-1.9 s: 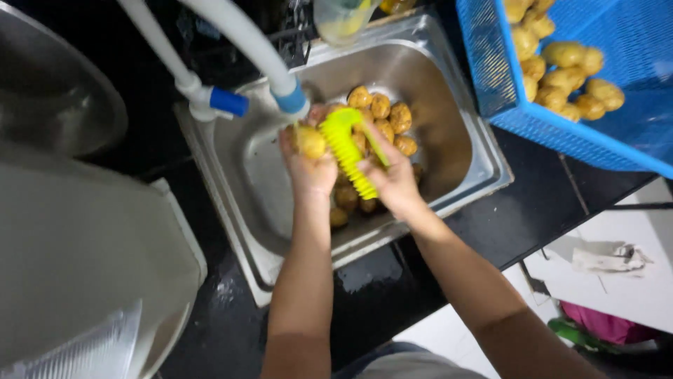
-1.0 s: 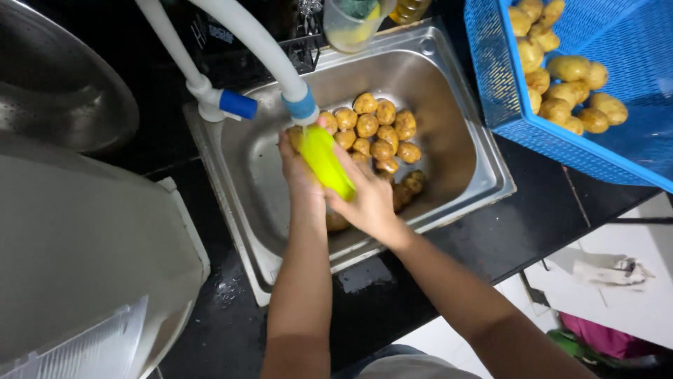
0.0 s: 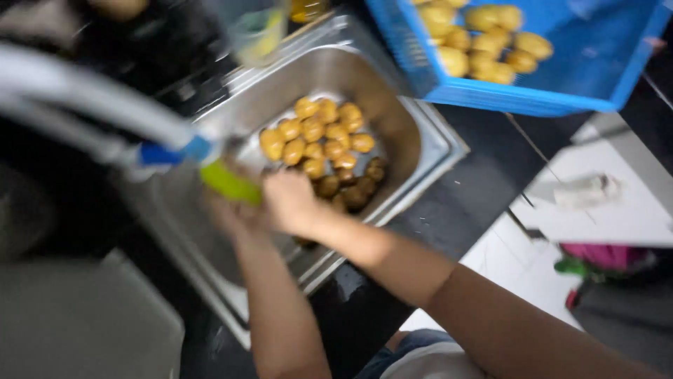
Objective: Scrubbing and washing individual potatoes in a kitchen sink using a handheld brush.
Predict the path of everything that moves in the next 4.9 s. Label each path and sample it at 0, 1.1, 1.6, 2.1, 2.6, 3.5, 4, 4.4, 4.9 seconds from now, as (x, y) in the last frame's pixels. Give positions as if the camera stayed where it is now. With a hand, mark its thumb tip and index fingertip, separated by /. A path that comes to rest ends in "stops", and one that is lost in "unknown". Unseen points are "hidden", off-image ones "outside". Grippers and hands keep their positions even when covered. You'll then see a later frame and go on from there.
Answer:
lime green scrub brush: (231, 183) (225, 169) (236, 124) (235, 162) (244, 133) (340, 170) (249, 161) (285, 159) (367, 166)
oblong yellow potato: hidden hidden (252, 171) (263, 172) (273, 173) (235, 193) (261, 209) (251, 214) (350, 149)
left hand: (217, 179)/(230, 162) (276, 147)/(279, 138) (218, 161)/(229, 151) (220, 150)/(228, 141) (239, 150)/(245, 147) (222, 195)/(232, 186) (241, 195)/(254, 187) (243, 199)/(247, 198) (432, 26)/(417, 48)
right hand: (259, 206)/(260, 174) (245, 193)/(251, 160) (237, 159)/(237, 121) (236, 181)/(231, 133) (249, 165)/(250, 125) (339, 173)/(335, 143) (265, 189)/(246, 150) (281, 162)/(272, 144) (350, 177)/(352, 158)

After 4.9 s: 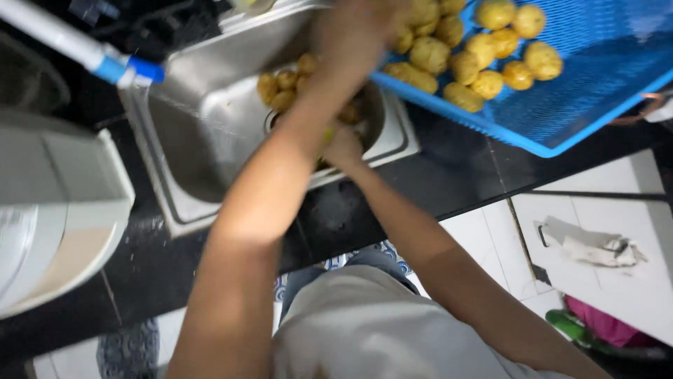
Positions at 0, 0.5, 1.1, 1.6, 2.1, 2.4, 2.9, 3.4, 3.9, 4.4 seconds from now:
lime green scrub brush: (328, 137) (341, 107) (319, 99) (218, 125) (220, 95) (218, 130) (221, 105) (211, 123) (220, 90) (232, 110)
oblong yellow potato: (321, 117) (449, 75) stops
round yellow-brown potato: hidden (287, 125) (251, 120) (252, 127) (253, 134) (252, 133) (251, 131) (246, 130) (242, 128) (233, 133)
left hand: (364, 20)/(357, 38) (298, 121)/(277, 115) (246, 116)/(244, 115) (230, 124)/(241, 121) (233, 120)/(243, 118) (222, 115)/(235, 116) (233, 116)/(240, 114) (216, 118)/(229, 114) (222, 112)/(234, 109) (214, 116)/(229, 114)
right hand: (306, 141)/(320, 125) (336, 114)/(361, 95) (311, 107)/(331, 85) (215, 140)/(228, 113) (212, 107)/(225, 84) (219, 144)/(225, 110) (220, 109)/(224, 85) (213, 143)/(210, 107) (211, 106)/(220, 81) (230, 113)/(234, 88)

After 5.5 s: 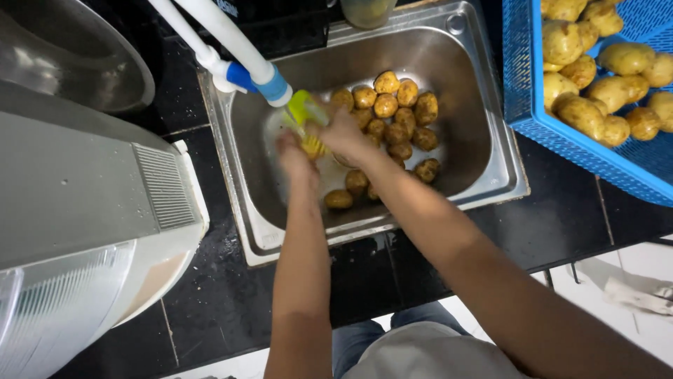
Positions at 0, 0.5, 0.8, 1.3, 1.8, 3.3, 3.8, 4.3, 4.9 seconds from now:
lime green scrub brush: (306, 114) (318, 148) (311, 148) (308, 107) (364, 141) (319, 109) (316, 98) (331, 124) (307, 144)
left hand: (291, 138)/(295, 133) (298, 126)/(315, 126) (288, 129)/(301, 126) (298, 126)/(307, 123) (282, 125)/(293, 126) (281, 131)/(293, 126) (298, 126)/(306, 126) (283, 130)/(297, 129) (282, 143)/(293, 142)
right hand: (304, 134)/(311, 105) (315, 166)/(330, 126) (310, 165)/(320, 122) (299, 132)/(315, 104) (360, 154)/(373, 124) (316, 109)/(323, 89) (307, 127)/(318, 93) (330, 112)/(336, 106) (306, 164)/(312, 116)

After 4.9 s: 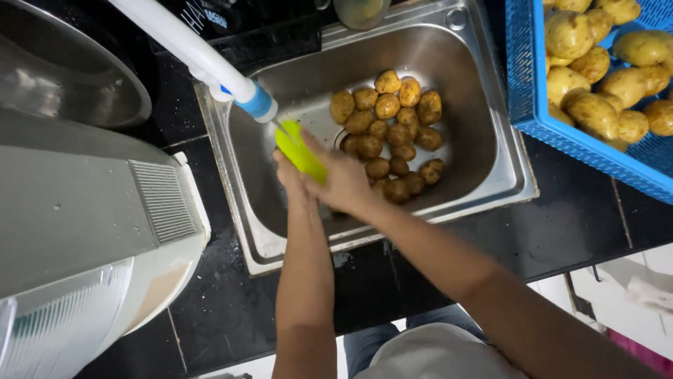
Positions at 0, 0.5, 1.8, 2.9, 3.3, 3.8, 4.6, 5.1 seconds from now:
lime green scrub brush: (301, 151) (338, 131) (310, 165) (288, 156) (302, 142) (303, 153) (320, 144) (325, 119)
left hand: (280, 147)/(291, 146) (289, 144)/(300, 136) (277, 146)/(296, 144) (261, 139)/(278, 133) (283, 137)/(290, 135) (286, 137)/(293, 135) (268, 137)/(278, 135) (294, 133)/(303, 130)
right hand: (300, 170)/(304, 122) (337, 157)/(346, 116) (313, 186)/(319, 144) (291, 182)/(298, 142) (304, 165)/(308, 127) (308, 176)/(309, 139) (319, 158)/(324, 119) (327, 114)/(331, 106)

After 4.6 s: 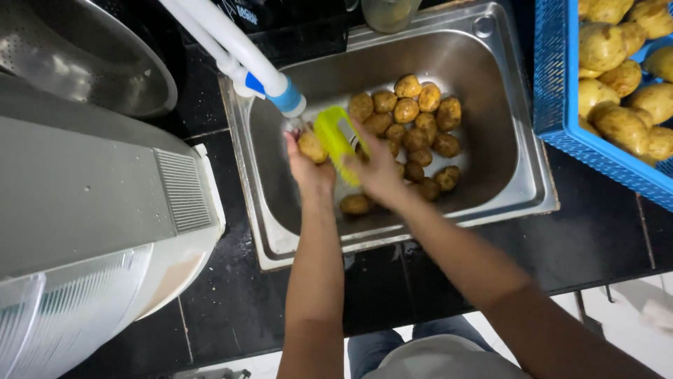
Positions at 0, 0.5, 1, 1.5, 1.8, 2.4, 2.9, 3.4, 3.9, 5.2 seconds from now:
lime green scrub brush: (342, 143) (348, 119) (356, 124) (342, 135) (332, 161) (330, 129) (352, 133) (339, 120) (343, 124) (324, 132)
round yellow-brown potato: (312, 146) (328, 146) (330, 155) (320, 151) (322, 154) (326, 158) (316, 139) (342, 155) (310, 135) hidden
left hand: (289, 135)/(298, 133) (314, 132)/(324, 130) (316, 144)/(318, 138) (305, 137)/(300, 136) (303, 139)/(306, 137) (298, 139)/(303, 136) (300, 135)/(309, 129) (319, 129)/(313, 132) (283, 127)/(300, 118) (311, 139)/(315, 137)
right hand: (340, 157)/(348, 119) (351, 113)/(355, 106) (347, 130)/(359, 116) (340, 134)/(349, 119) (333, 181)/(341, 137) (325, 129)/(334, 101) (353, 130)/(362, 113) (340, 126)/(345, 104) (344, 123)/(347, 112) (321, 157)/(332, 114)

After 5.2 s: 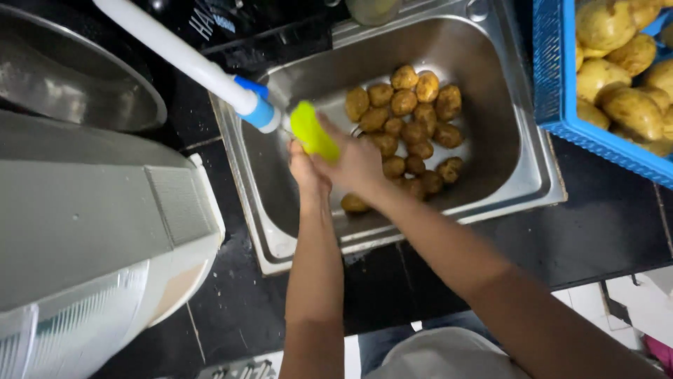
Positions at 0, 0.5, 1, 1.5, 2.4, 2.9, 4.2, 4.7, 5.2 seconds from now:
lime green scrub brush: (313, 132) (317, 147) (312, 122) (355, 139) (326, 118) (315, 139) (317, 110) (358, 120) (305, 154)
round yellow-brown potato: hidden hidden (316, 153) (299, 144) (308, 148) (302, 149) (323, 146) (307, 135) hidden
left hand: (305, 137)/(309, 135) (290, 139)/(306, 137) (293, 142)/(293, 138) (265, 140)/(283, 135) (286, 148)/(297, 136) (288, 143)/(293, 138) (304, 137)/(303, 127) (287, 130)/(297, 123) (299, 140)/(305, 131)
right hand: (313, 157)/(320, 112) (318, 170)/(322, 122) (313, 138)/(319, 97) (352, 152)/(365, 113) (322, 131)/(334, 109) (313, 160)/(321, 117) (310, 146)/(326, 116) (354, 126)/(366, 97) (309, 170)/(332, 149)

